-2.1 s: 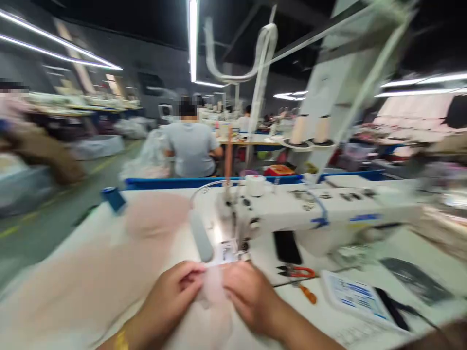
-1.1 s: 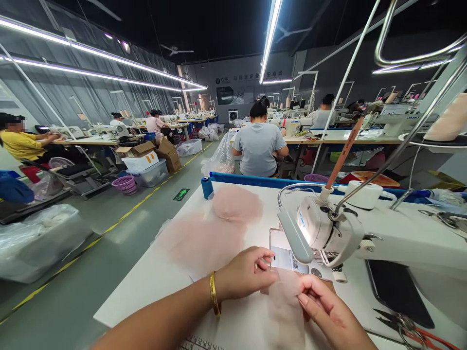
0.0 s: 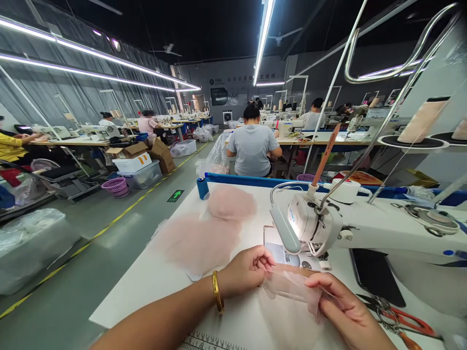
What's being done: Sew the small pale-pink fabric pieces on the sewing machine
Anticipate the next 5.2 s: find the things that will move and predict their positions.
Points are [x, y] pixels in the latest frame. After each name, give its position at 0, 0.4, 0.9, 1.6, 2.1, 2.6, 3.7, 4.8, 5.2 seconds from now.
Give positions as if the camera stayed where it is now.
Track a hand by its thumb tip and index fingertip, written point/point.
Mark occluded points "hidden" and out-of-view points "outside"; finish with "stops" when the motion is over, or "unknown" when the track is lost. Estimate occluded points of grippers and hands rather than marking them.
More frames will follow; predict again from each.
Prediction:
sheer pale-pink fabric piece: [290, 299] [296, 312] [291, 310] [289, 305] [289, 308] [288, 310] [290, 310] [294, 290] [295, 289]
left hand: [265, 281]/[272, 268] [287, 296]/[279, 291] [285, 295]/[276, 290] [293, 286]/[287, 282] [291, 289]/[287, 280] [292, 290]/[283, 283] [294, 295]/[280, 291] [290, 282]/[288, 272] [291, 280]/[289, 270]
right hand: [311, 292]/[306, 291] [320, 316]/[308, 314] [296, 289]/[298, 287] [295, 278]/[296, 293] [296, 279]/[297, 295] [294, 279]/[296, 294] [298, 282]/[304, 298] [304, 271]/[291, 266] [305, 269]/[291, 259]

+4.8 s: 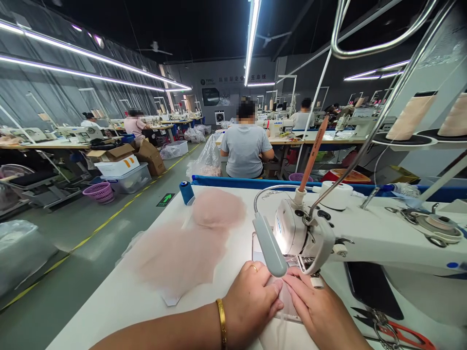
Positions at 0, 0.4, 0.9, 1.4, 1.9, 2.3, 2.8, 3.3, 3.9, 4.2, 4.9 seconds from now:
sheer pale-pink fabric piece: [285, 309] [286, 308] [275, 298] [284, 293] [290, 290] [291, 290] [291, 289] [293, 290] [286, 310] [286, 306] [286, 282]
left hand: [280, 300]/[278, 288] [281, 298]/[279, 286] [261, 302]/[271, 301] [268, 292]/[276, 286] [276, 286]/[279, 293] [280, 287]/[281, 290] [281, 284]/[281, 287] [285, 295]/[282, 300] [283, 326]/[275, 323] [280, 307]/[276, 309] [276, 279]/[276, 292]
right hand: [295, 286]/[282, 280] [296, 283]/[281, 272] [284, 336]/[282, 302] [298, 293]/[287, 289] [303, 289]/[292, 287] [308, 287]/[303, 298] [308, 286]/[302, 295] [306, 285]/[302, 298] [286, 346]/[298, 328] [285, 326]/[292, 312] [298, 287]/[288, 290]

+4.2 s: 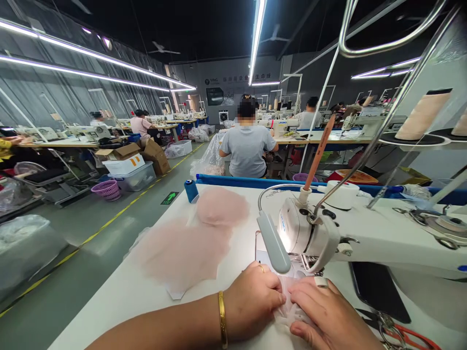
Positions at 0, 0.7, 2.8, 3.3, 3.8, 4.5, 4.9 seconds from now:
sheer pale-pink fabric piece: [288, 304] [289, 280] [276, 265] [279, 269] [283, 272] [291, 294] [291, 294]
left hand: [283, 305]/[278, 306] [279, 278]/[278, 290] [275, 270]/[277, 257] unknown
right hand: [288, 323]/[295, 310] [302, 285]/[291, 288] [292, 281]/[286, 270] unknown

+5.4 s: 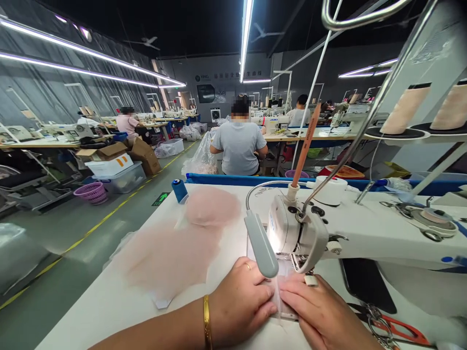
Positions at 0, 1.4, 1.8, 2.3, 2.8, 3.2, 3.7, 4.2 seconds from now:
sheer pale-pink fabric piece: [279, 295] [279, 290] [278, 280] [276, 290] [271, 273] [262, 262] [257, 285] [264, 307]
left hand: [274, 306]/[268, 303] [272, 302]/[266, 308] [270, 294]/[269, 300] [265, 294]/[261, 304] [263, 273]/[263, 280] [265, 282]/[260, 262] [261, 331]/[251, 320] [256, 281]/[253, 284]
right hand: [305, 304]/[282, 296] [292, 298]/[286, 305] [287, 294]/[281, 305] [292, 296]/[277, 293] [287, 285]/[274, 268] [286, 286]/[276, 269] [263, 320]/[253, 298] outside

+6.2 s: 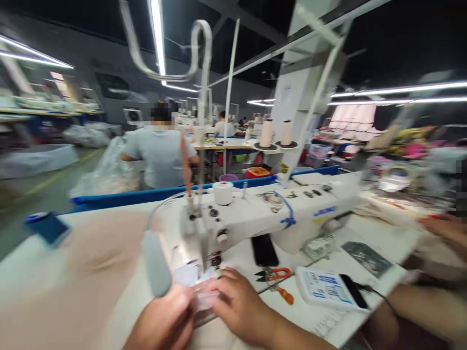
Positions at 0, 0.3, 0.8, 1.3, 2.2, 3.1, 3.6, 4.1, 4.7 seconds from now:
sheer pale-pink fabric piece: [204, 299] [207, 313] [211, 310] [209, 314] [206, 315] [205, 312] [204, 318] outside [210, 321]
left hand: [188, 312]/[196, 315] [191, 327]/[206, 296] [195, 315]/[208, 309] [193, 311]/[202, 316] [187, 319]/[199, 317] [193, 311]/[201, 318] [193, 307]/[201, 315] outside [206, 332]/[193, 331]
right hand: [207, 303]/[205, 297] [214, 305]/[209, 311] [213, 305]/[211, 314] [213, 306]/[212, 314] [211, 307]/[212, 309] [215, 305]/[204, 303] [216, 308]/[208, 314] outside [211, 292]/[209, 296]

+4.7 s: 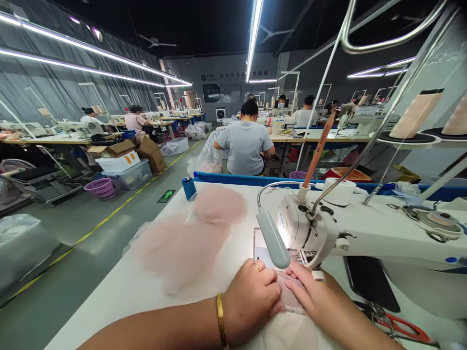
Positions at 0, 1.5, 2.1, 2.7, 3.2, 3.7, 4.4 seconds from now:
sheer pale-pink fabric piece: [288, 301] [283, 293] [296, 278] [293, 285] [289, 290] [286, 286] [283, 285]
left hand: [284, 308]/[273, 299] [272, 292]/[283, 284] [285, 283]/[285, 277] [283, 289]/[277, 288] [278, 297]/[272, 302] [276, 287]/[269, 292] [273, 274]/[269, 279]
right hand: [291, 277]/[287, 280] [286, 337]/[285, 312] [306, 275]/[293, 262] [302, 288]/[296, 292] [292, 317]/[298, 315] [293, 307]/[287, 295] [295, 293]/[285, 280]

